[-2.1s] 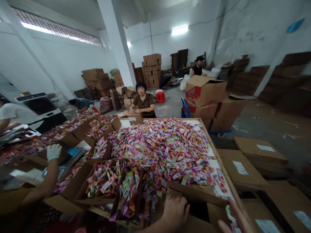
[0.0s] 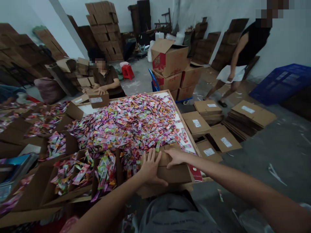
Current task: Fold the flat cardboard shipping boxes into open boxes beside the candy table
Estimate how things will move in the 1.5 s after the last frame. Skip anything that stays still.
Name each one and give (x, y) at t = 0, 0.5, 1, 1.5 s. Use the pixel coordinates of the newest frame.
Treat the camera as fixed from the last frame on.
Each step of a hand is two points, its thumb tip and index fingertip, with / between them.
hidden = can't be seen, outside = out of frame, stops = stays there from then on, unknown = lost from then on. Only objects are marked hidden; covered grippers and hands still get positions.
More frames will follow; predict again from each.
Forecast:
left hand: (168, 184)/(160, 152) (177, 192)/(165, 159) (159, 168)/(156, 154) (161, 170)/(158, 151)
right hand: (168, 170)/(164, 151) (169, 174)/(164, 156) stops

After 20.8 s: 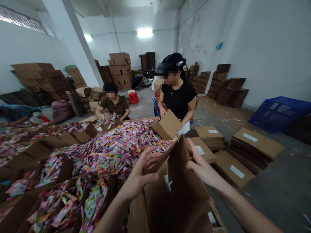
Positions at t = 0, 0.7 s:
cardboard shipping box with white label: (173, 191) (171, 185)
left hand: (158, 176)/(154, 152) (163, 163)/(155, 143)
right hand: (186, 165)/(187, 140) (185, 168)/(177, 155)

